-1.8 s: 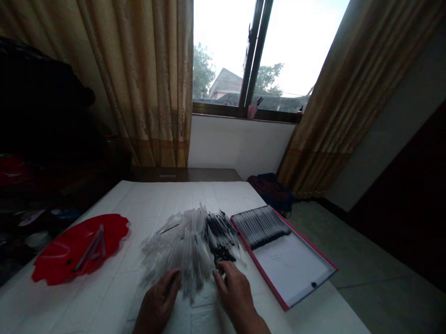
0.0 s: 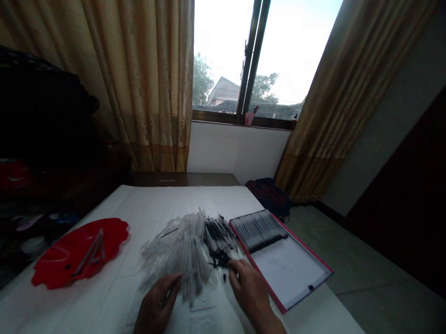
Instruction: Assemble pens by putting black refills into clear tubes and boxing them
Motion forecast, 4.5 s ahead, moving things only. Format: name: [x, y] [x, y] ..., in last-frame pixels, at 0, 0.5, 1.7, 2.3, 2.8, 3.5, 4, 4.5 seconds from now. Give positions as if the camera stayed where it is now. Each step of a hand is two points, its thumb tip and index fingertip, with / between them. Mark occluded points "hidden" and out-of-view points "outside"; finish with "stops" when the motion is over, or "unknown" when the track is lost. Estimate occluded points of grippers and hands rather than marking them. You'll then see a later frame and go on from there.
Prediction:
clear pen tube: [183, 276] [185, 278] [188, 280] [189, 279] [195, 284] stops
black pen refill: [222, 263] [214, 273] [211, 274] hidden hidden hidden hidden hidden
small black end plug: hidden [233, 284] [233, 284] [233, 284] [223, 280] [212, 281] [208, 284] [207, 284]
left hand: [180, 286]/[183, 276] [179, 286]/[184, 275] [181, 287]/[187, 277] [181, 290]/[186, 280] [185, 295]/[191, 284] stops
right hand: [234, 270]/[228, 269] [234, 270]/[228, 273] [231, 268]/[225, 270] [239, 280]/[233, 279] [224, 283]/[220, 283] [215, 279]/[214, 278] [208, 283]/[209, 283] [211, 283]/[206, 288]

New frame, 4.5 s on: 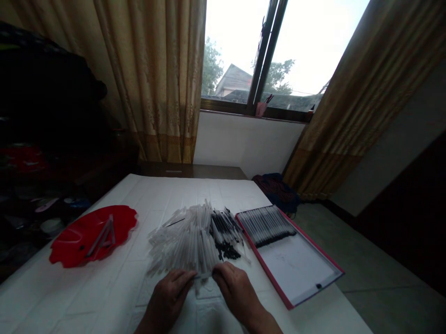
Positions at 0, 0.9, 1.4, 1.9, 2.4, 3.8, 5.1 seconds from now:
clear pen tube: [200, 275] [200, 278] [201, 278] [204, 274] [203, 268] [213, 252] [214, 272]
small clear pen tip: hidden hidden hidden hidden hidden [189, 245] [200, 271]
left hand: [191, 282]/[198, 274] [194, 283]/[200, 279] [193, 285]/[200, 278] [191, 280]/[196, 272] [189, 268]/[194, 264] [188, 245]/[187, 242] [200, 265]/[197, 282]
right hand: [216, 274]/[212, 278] [218, 276]/[214, 279] [215, 268]/[215, 287] [218, 274]/[214, 271] [217, 271]/[214, 269] [227, 257]/[219, 255] [226, 273]/[221, 278]

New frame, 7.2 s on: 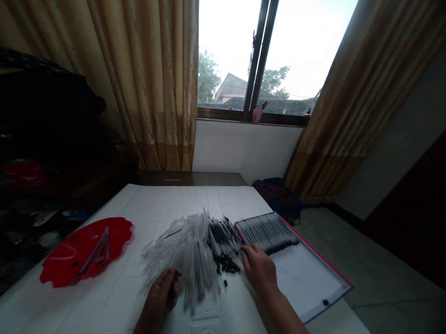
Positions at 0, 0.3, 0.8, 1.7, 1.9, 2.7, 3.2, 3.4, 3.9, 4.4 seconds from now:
clear pen tube: hidden hidden [165, 279] [192, 281] [192, 279] [190, 277] [191, 278] [192, 278] [193, 286] [195, 283]
black pen refill: hidden hidden hidden hidden hidden [220, 276] [222, 279] [225, 277] [211, 283] hidden
left hand: [176, 270]/[180, 276] [164, 264]/[167, 271] [167, 269]/[169, 270] [191, 291]/[196, 282] [189, 290]/[192, 279] [185, 292]/[188, 279] [184, 292]/[187, 279] [185, 293]/[188, 280] [189, 293]/[194, 284] [188, 294]/[192, 284]
right hand: [244, 252]/[241, 250] [220, 279]/[215, 277] [209, 288]/[208, 291] [232, 280]/[227, 281] [229, 275]/[226, 277] [239, 281]/[233, 281] [243, 282]/[236, 281] [245, 280]/[238, 280] [230, 279]/[227, 283] [235, 281]/[230, 279]

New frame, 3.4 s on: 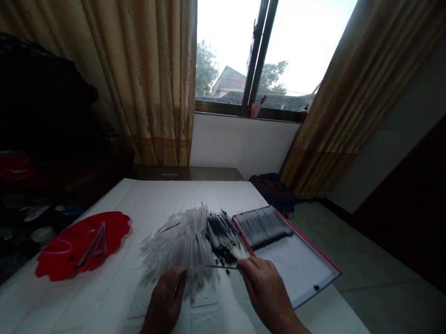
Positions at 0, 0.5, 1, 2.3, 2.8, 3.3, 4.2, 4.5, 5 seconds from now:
clear pen tube: [191, 269] [193, 277] [194, 274] [198, 276] [199, 276] [202, 280] stops
black pen refill: [224, 267] [210, 273] hidden hidden hidden hidden hidden hidden hidden
small black end plug: hidden hidden [229, 270] [212, 271] [213, 272] hidden hidden [213, 276] [214, 278]
left hand: [184, 283]/[187, 271] [189, 283]/[193, 275] [187, 284]/[191, 275] [189, 285]/[195, 277] [190, 286]/[197, 275] [191, 290]/[199, 280] [192, 288]/[199, 279] stops
right hand: [243, 269]/[236, 269] [229, 269]/[226, 273] [232, 271]/[227, 269] [213, 274]/[210, 270] [216, 274]/[211, 275] [215, 270]/[224, 293] [216, 271]/[215, 290] [217, 281]/[212, 277] [217, 270]/[215, 286]

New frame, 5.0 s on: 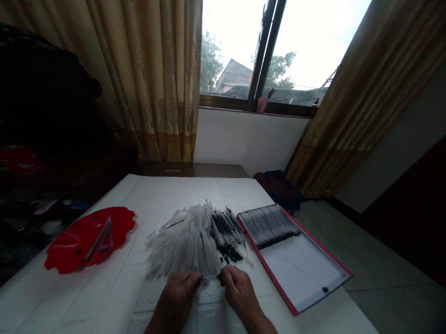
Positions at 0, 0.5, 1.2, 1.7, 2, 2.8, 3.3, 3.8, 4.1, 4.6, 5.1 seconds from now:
clear pen tube: [206, 277] [207, 278] [206, 279] [218, 264] [215, 269] [217, 266] [212, 272] [213, 277] [211, 280] [209, 279] [277, 259]
small clear pen tip: hidden hidden hidden hidden hidden [180, 266] [196, 267] [200, 276] hidden hidden hidden
left hand: [198, 284]/[204, 277] [198, 284]/[204, 277] [199, 284]/[204, 276] [152, 272]/[156, 265] [149, 274]/[161, 265] [183, 264]/[181, 261] [195, 263]/[191, 262] [204, 276]/[201, 276] [203, 278]/[202, 283] [202, 276]/[199, 279] [198, 271]/[196, 267]
right hand: [222, 268]/[220, 284] [221, 271]/[222, 289] [213, 282]/[208, 274] [228, 270]/[226, 266] [229, 273]/[226, 268] [231, 274]/[225, 267] [229, 279]/[221, 273] [225, 281]/[218, 280] [225, 282]/[220, 283] [224, 281]/[218, 285] [282, 267]/[277, 268]

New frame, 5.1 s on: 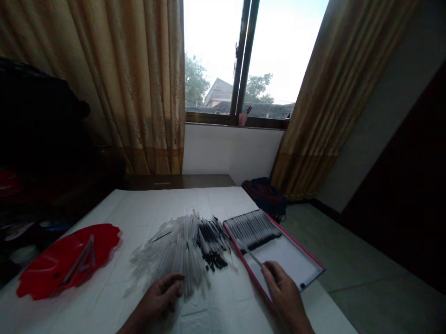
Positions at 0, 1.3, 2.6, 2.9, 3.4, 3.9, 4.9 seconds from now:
clear pen tube: hidden hidden [171, 274] [170, 268] [179, 267] [186, 273] [189, 274]
black pen refill: hidden hidden hidden hidden [224, 239] [213, 262] [198, 269]
left hand: [182, 282]/[182, 279] [159, 272]/[165, 268] [169, 268]/[173, 270] [169, 273]/[171, 268] [179, 276]/[180, 267] [183, 284]/[187, 272] [186, 287]/[192, 274]
right hand: [261, 267]/[258, 270] [253, 272]/[251, 279] [203, 302]/[199, 306] [227, 250]/[226, 245] [233, 244]/[230, 244] [234, 250]/[232, 258] [209, 272]/[200, 268]

